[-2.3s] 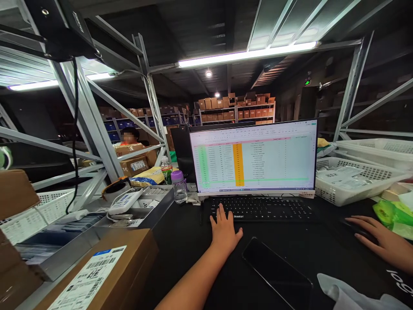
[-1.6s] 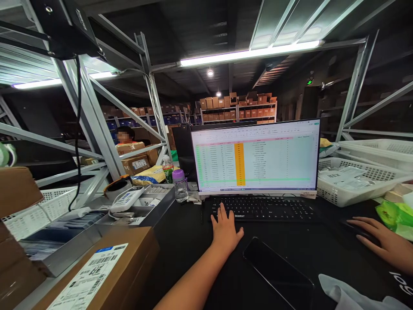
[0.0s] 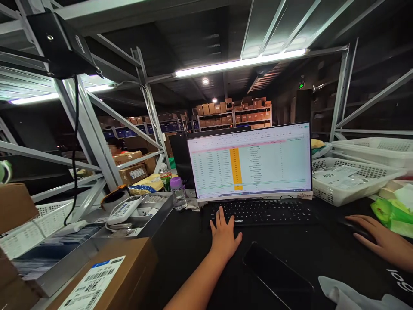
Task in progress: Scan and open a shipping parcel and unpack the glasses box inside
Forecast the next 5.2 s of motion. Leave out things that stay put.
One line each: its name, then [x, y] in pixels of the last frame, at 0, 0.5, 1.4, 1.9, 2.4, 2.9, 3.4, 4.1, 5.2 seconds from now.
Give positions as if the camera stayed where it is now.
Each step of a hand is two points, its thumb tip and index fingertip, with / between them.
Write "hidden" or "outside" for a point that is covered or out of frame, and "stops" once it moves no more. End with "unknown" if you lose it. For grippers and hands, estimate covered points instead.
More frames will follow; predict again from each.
black computer mouse: [355, 227] [356, 226] [359, 223] [360, 224] [360, 224] [362, 225] [365, 226] [360, 228] [359, 230]

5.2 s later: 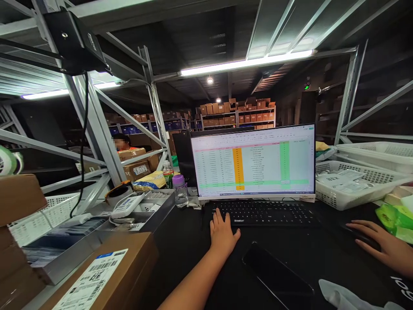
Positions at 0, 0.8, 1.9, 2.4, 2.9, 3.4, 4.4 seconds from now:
right hand: [354, 241]/[344, 226] [356, 241]/[346, 227] [359, 244]/[345, 226] [358, 244]/[345, 226] [355, 241]/[344, 227] [356, 240]/[344, 226] [310, 218]/[308, 211]

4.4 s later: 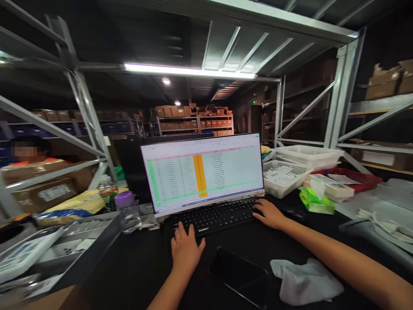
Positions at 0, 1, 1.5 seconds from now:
left hand: [199, 238]/[190, 225] [200, 242]/[193, 223] [200, 241]/[199, 227]
right hand: [262, 211]/[260, 205] [290, 217]/[285, 208] [291, 217]/[285, 209]

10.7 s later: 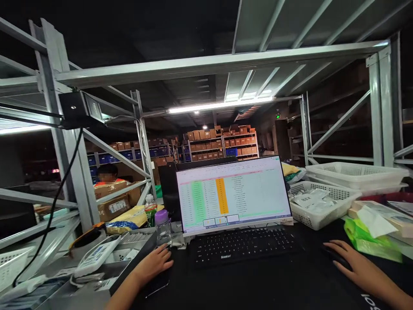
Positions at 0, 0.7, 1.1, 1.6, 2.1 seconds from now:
black smartphone: [157, 277] [162, 269] [162, 266] hidden hidden
black computer mouse: [336, 255] [334, 253] [334, 251] [335, 246] [334, 251]
left hand: [162, 258]/[172, 261] [169, 282]/[161, 268] [165, 277]/[154, 265] unknown

